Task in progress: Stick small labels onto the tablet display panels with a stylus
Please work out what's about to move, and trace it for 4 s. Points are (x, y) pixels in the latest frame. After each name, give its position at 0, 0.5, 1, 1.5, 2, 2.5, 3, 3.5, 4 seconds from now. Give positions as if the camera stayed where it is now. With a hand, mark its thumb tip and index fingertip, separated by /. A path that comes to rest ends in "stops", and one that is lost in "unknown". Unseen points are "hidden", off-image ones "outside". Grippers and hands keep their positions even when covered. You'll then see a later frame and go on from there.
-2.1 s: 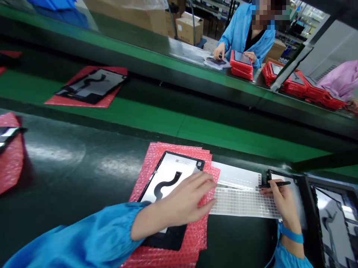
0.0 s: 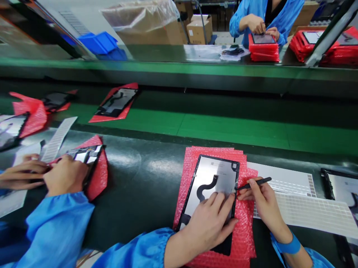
black tweezers: (255, 183) (256, 183) (269, 190) (275, 192) (287, 191) (285, 190) (277, 188) (278, 186) (292, 190)
tablet display panel with flex cable: (210, 192) (210, 192) (210, 192) (210, 192) (220, 183) (194, 125) (187, 110) stops
pink bubble wrap bag: (211, 196) (211, 196) (211, 196) (211, 196) (216, 184) (198, 139) (189, 119) stops
left hand: (234, 220)/(234, 196) (233, 219)/(235, 193) (211, 201)/(210, 195) (194, 186)/(191, 188) (206, 157)/(201, 151) unknown
right hand: (250, 179)/(247, 182) (252, 178)/(249, 182) (266, 185)/(261, 186) (272, 188)/(267, 187) (289, 188)/(280, 186) (279, 187)/(275, 189) (270, 187)/(268, 188) (271, 182)/(269, 186) (290, 185)/(282, 187)

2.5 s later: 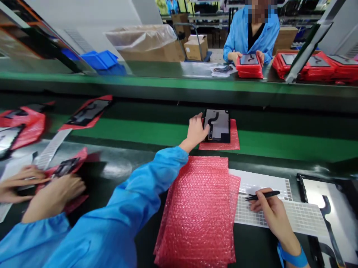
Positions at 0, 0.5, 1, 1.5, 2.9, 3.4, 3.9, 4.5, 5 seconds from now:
black tweezers: (263, 195) (257, 193) (257, 191) (268, 194) (294, 191) (252, 185) (202, 177) stops
tablet display panel with flex cable: (164, 151) (135, 121) stops
tablet display panel with flex cable: (328, 218) (328, 218) (328, 218) (328, 218) (235, 236) (194, 209) (199, 192) stops
pink bubble wrap bag: (164, 160) (134, 129) stops
right hand: (258, 192)/(256, 194) (250, 192)/(250, 193) (251, 188)/(251, 192) (264, 189)/(261, 192) (290, 184)/(281, 184) (249, 181)/(247, 183) (196, 173)/(200, 178) (192, 174)/(198, 179) (193, 176)/(198, 179)

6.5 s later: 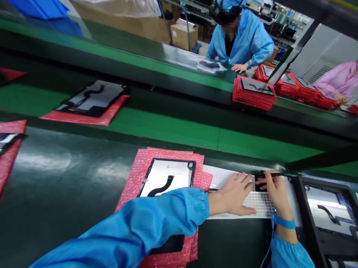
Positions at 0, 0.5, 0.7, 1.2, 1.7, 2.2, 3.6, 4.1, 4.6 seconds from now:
black tweezers: (274, 176) (270, 175) (270, 175) (238, 182) (208, 180) (207, 180) (240, 183) (233, 188) hidden
tablet display panel with flex cable: (167, 182) (167, 182) (167, 182) (167, 182) (167, 182) (167, 182) (198, 134) (166, 109) (166, 109)
pink bubble wrap bag: (165, 188) (165, 188) (165, 188) (165, 188) (165, 188) (165, 188) (196, 141) (165, 110) (165, 110)
right hand: (265, 170)/(265, 173) (264, 170)/(263, 173) (266, 171)/(265, 173) (238, 177)/(236, 180) (204, 176)/(204, 180) (203, 176)/(204, 180) (239, 178)/(235, 181) (230, 185)/(227, 187) (240, 177)/(236, 176)

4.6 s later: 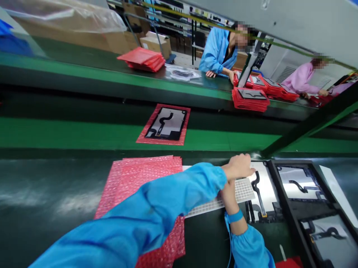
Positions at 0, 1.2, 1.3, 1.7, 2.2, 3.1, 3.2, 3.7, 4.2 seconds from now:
black tweezers: hidden (220, 174) (219, 176) (214, 179) (212, 180) (169, 183) (151, 187) (142, 188) (142, 189)
tablet display panel with flex cable: (262, 192) (123, 228) (124, 224) (132, 223) (134, 224) stops
left hand: (255, 173)/(250, 166) (140, 162)/(145, 160) (135, 170)/(139, 169) (135, 173)/(140, 171) (131, 177)/(133, 170) (115, 194)/(128, 178) (113, 199)/(130, 176) (107, 207)/(129, 173) (107, 207)/(130, 174)
right hand: (218, 169)/(217, 170) (217, 170)/(217, 174) (214, 173)/(215, 176) (208, 177)/(210, 181) (206, 177)/(210, 182) (164, 179)/(168, 186) (142, 183)/(149, 191) (130, 184)/(140, 190) (131, 185)/(139, 190)

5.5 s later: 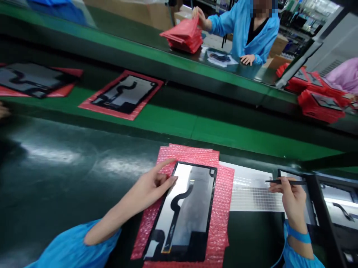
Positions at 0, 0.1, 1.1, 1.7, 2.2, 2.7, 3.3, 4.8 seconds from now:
black tweezers: (286, 182) (289, 180) (287, 175) (286, 174) (293, 175) (237, 188) (231, 191) (244, 191)
left hand: (177, 177)/(177, 162) (181, 175)/(181, 162) (272, 208)/(270, 183) (271, 209)/(269, 182) (275, 214)/(271, 184) (208, 224)/(211, 212) (207, 222)/(212, 205) (166, 186)/(158, 191)
right hand: (280, 176)/(278, 179) (284, 174)/(282, 178) (282, 170)/(280, 174) (282, 170)/(280, 173) (290, 171)/(285, 173) (233, 183)/(231, 187) (228, 187)/(225, 190) (242, 187)/(237, 188)

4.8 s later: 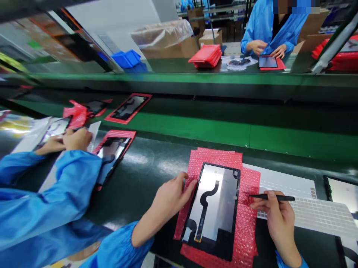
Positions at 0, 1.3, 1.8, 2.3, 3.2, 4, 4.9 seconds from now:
black tweezers: (272, 197) (299, 186) (294, 186) (299, 189) (294, 190) (294, 186) (293, 184)
tablet display panel with flex cable: (213, 210) (243, 125) (243, 124) (243, 123) (212, 117) stops
pink bubble wrap bag: (219, 211) (246, 132) (245, 131) (244, 129) (217, 121) stops
sheet of small labels: (308, 215) (303, 200) (291, 194) (307, 205) (309, 207) (307, 209) (306, 208)
left hand: (196, 183)/(191, 187) (233, 110)/(230, 109) unknown
right hand: (268, 191)/(264, 193) (300, 183)/(289, 182) (301, 182)/(284, 181) (301, 185)/(287, 183) (293, 184)/(287, 186) (289, 180)/(287, 184) (289, 178)/(286, 183)

